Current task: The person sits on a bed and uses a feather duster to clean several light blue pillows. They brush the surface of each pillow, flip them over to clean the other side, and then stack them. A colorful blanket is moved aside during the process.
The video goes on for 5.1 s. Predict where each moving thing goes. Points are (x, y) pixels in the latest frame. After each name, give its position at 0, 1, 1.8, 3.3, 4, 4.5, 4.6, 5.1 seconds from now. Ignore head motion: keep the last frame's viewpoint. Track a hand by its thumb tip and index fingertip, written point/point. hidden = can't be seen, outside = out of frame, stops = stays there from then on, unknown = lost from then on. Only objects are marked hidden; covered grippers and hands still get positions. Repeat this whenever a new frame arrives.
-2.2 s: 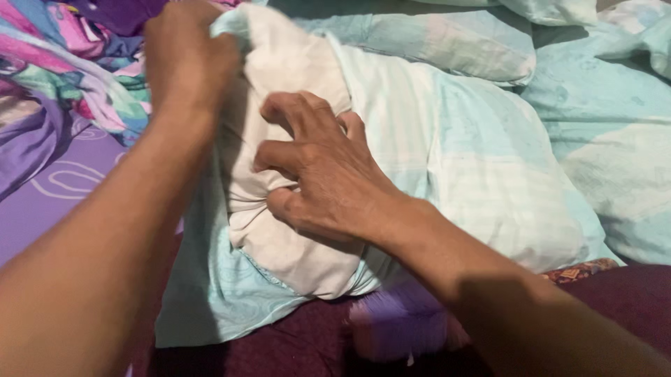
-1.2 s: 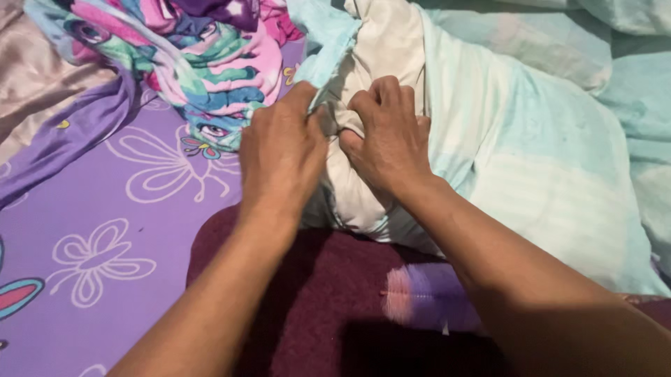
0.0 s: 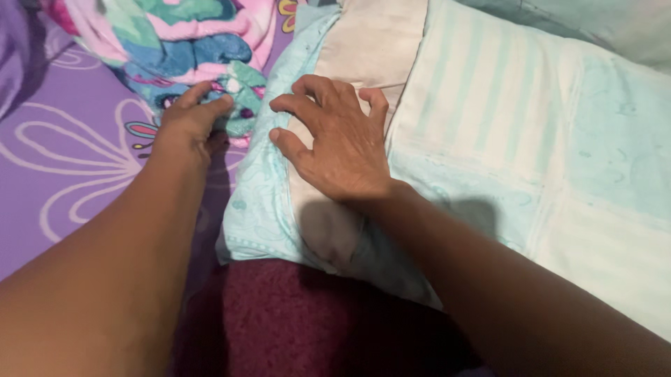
pink and purple feather duster: outside outside outside outside outside (551, 319) (595, 287) (526, 227)
light blue pillow with open-ended case: (482, 157) (644, 304) stops
colorful fleece blanket: (183, 52) (485, 118) (453, 267) (216, 255) stops
left hand: (230, 100)/(211, 85) (254, 197)/(107, 58) (421, 218)/(410, 174) (216, 194)/(210, 191) outside (433, 219)/(429, 206) (422, 166)/(425, 146) (363, 198)/(359, 170)
right hand: (277, 140)/(279, 110) outside (589, 209)/(474, 217) outside/(488, 362) (548, 369)/(550, 372) outside/(601, 365) (619, 344)/(619, 333) (579, 336)/(554, 297)

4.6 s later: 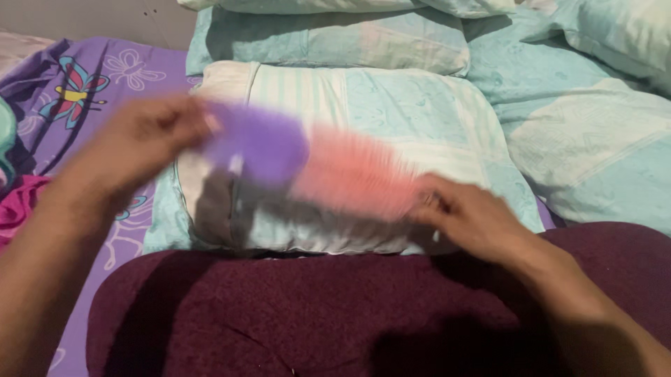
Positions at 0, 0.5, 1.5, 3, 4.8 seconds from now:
pink and purple feather duster: (330, 168) (327, 153) (294, 146) (461, 140) hidden
light blue pillow with open-ended case: (351, 131) (351, 131) (326, 155) (333, 174) (339, 152)
left hand: (209, 127)/(221, 117) (224, 179)/(215, 159) (161, 103)/(162, 86) (209, 199)/(212, 183) outside
right hand: (412, 216)/(423, 213) (386, 220)/(378, 204) (349, 187)/(342, 182) (474, 177)/(465, 189) (534, 12)/(555, 14)

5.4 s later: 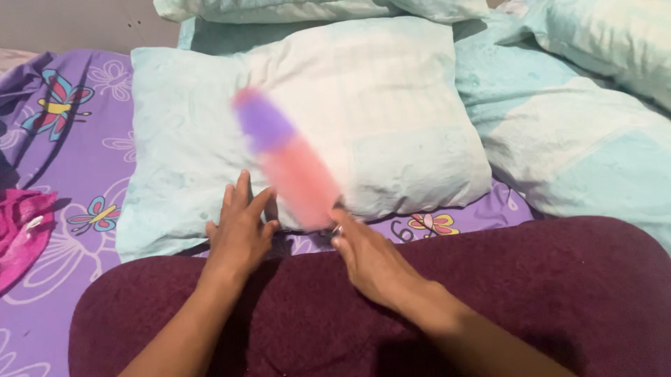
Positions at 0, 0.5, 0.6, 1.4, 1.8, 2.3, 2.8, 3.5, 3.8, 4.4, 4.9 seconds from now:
pink and purple feather duster: (294, 168) (332, 138) (266, 193) (305, 123) (305, 157) (385, 85) (450, 68) (450, 88) (273, 199) (292, 173) (353, 113)
left hand: (274, 228)/(271, 191) (272, 232)/(273, 196) (271, 232)/(272, 199) (270, 234)/(273, 199) (272, 235)/(275, 201) (271, 234)/(273, 201) (271, 233)/(273, 202) (272, 233)/(274, 203) (272, 233)/(270, 206) (272, 233)/(276, 204) (273, 235)/(277, 205)
right hand: (349, 231)/(348, 207) (362, 212)/(364, 197) (336, 244)/(335, 223) (373, 206)/(373, 187) (361, 230)/(359, 208) (387, 168)/(393, 154) (431, 152)/(438, 140) (432, 163)/(438, 155) (352, 263)/(346, 236) (358, 238)/(352, 213) (375, 200)/(378, 178)

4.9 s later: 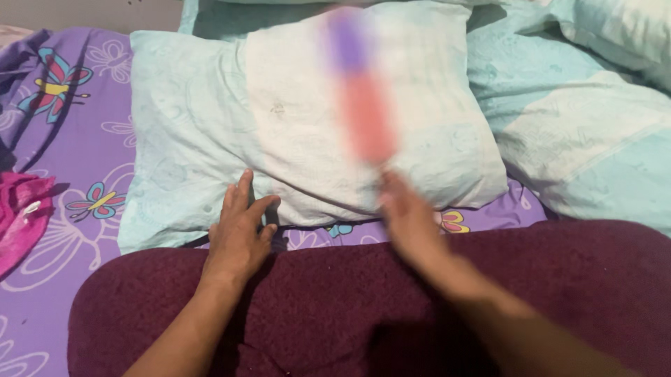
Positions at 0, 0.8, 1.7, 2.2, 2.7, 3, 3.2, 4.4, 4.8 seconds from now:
pink and purple feather duster: (362, 105) (328, 249) (328, 249) (328, 249) (328, 249) (332, 247) (345, 199) (364, 160) (333, 195)
light blue pillow with open-ended case: (309, 120) (309, 120) (276, 122) (2, 106) (41, 129) (104, 153) stops
light blue patchwork pillow: outside outside outside outside outside outside outside hidden (270, 31)
left hand: (273, 231)/(277, 200) (239, 202)/(242, 202) (222, 192)/(229, 186) (118, 176)/(120, 162) (91, 196)/(88, 215) (136, 188)/(120, 190) (189, 169)/(176, 166) outside (277, 109)/(278, 106)
right hand: (381, 198)/(385, 175) (421, 216)/(416, 213) (392, 180)/(373, 173) outside (292, 191)/(291, 178) (357, 255)/(357, 243) (366, 212)/(368, 197) outside (364, 216)/(361, 207)

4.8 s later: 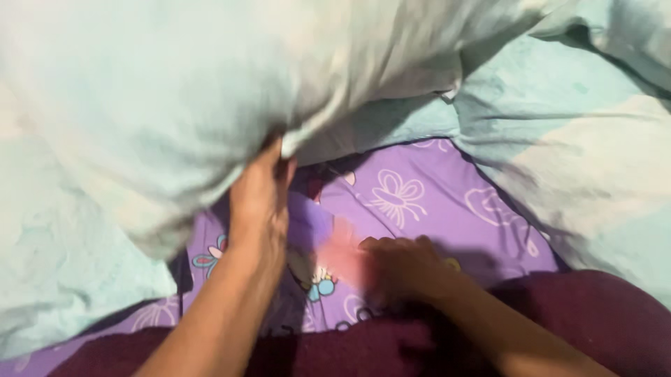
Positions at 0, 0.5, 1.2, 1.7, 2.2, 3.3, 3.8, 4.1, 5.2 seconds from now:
pink and purple feather duster: (344, 249) (377, 307) (414, 147) (277, 233) (266, 227) (620, 75) (606, 12) outside (329, 169)
light blue patchwork pillow: (241, 73) (295, 77) (309, 318) (309, 318) (309, 318) (314, 277) outside (351, 251) (350, 221)
left hand: (275, 143)/(277, 135) (218, 140)/(224, 142) (373, 374)/(385, 359) (259, 214)/(264, 183) (339, 350)/(344, 367) (224, 373)/outside unknown
right hand: (381, 283)/(378, 265) (428, 321)/(419, 304) (439, 246)/(450, 166) outside/(421, 323) (389, 361)/(394, 337) (475, 269)/(499, 266) unknown

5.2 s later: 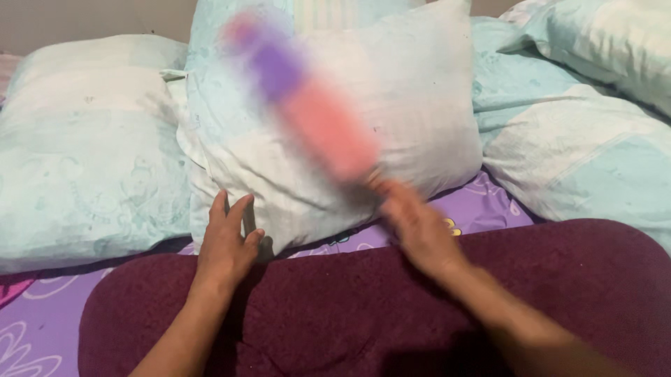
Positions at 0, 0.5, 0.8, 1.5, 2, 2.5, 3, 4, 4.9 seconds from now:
pink and purple feather duster: (317, 115) (273, 213) (396, 88) (441, 114) (482, 124) (482, 97) (460, 29) (534, 17) (413, 78)
light blue patchwork pillow: (330, 131) (330, 131) (330, 131) (325, 133) (328, 130) (326, 138) (335, 122) (285, 122) (277, 133)
left hand: (260, 233)/(248, 197) (250, 235)/(242, 209) (257, 230)/(248, 208) (252, 213)/(245, 229) (217, 177)/(220, 217) (258, 233)/(229, 234) (276, 188)/(283, 189) outside (271, 240)/(279, 205)
right hand: (391, 205)/(387, 184) (356, 264)/(350, 241) (407, 180)/(409, 158) (400, 203)/(411, 209) (398, 169)/(397, 175) (391, 164)/(409, 160) (381, 88)/(404, 82) (455, 102)/(484, 84) (419, 152)/(423, 138)

